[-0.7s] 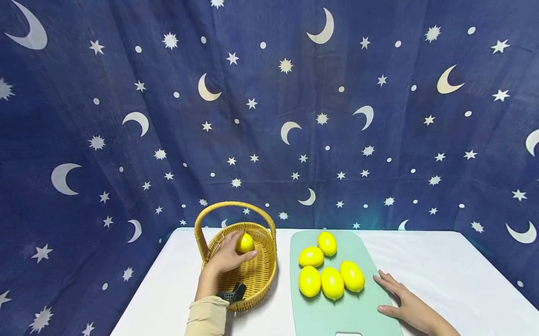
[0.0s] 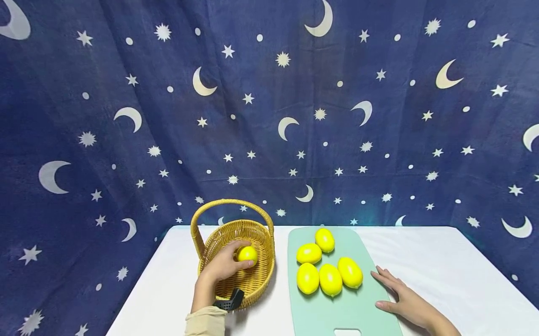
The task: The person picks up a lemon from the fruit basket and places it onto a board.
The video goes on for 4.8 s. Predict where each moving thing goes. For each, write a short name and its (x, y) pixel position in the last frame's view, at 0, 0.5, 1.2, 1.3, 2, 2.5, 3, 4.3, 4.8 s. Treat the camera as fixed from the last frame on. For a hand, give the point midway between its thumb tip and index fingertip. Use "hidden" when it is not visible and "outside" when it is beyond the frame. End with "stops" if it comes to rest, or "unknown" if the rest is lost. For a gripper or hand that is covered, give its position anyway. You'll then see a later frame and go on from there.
yellow lemon: (247, 255) (248, 259) (255, 264) (254, 264) (258, 259) (278, 267) (305, 249) (294, 239) (295, 242)
left hand: (253, 255) (255, 259) (263, 265) (263, 265) (266, 261) (288, 268) (313, 249) (293, 235) (295, 237)

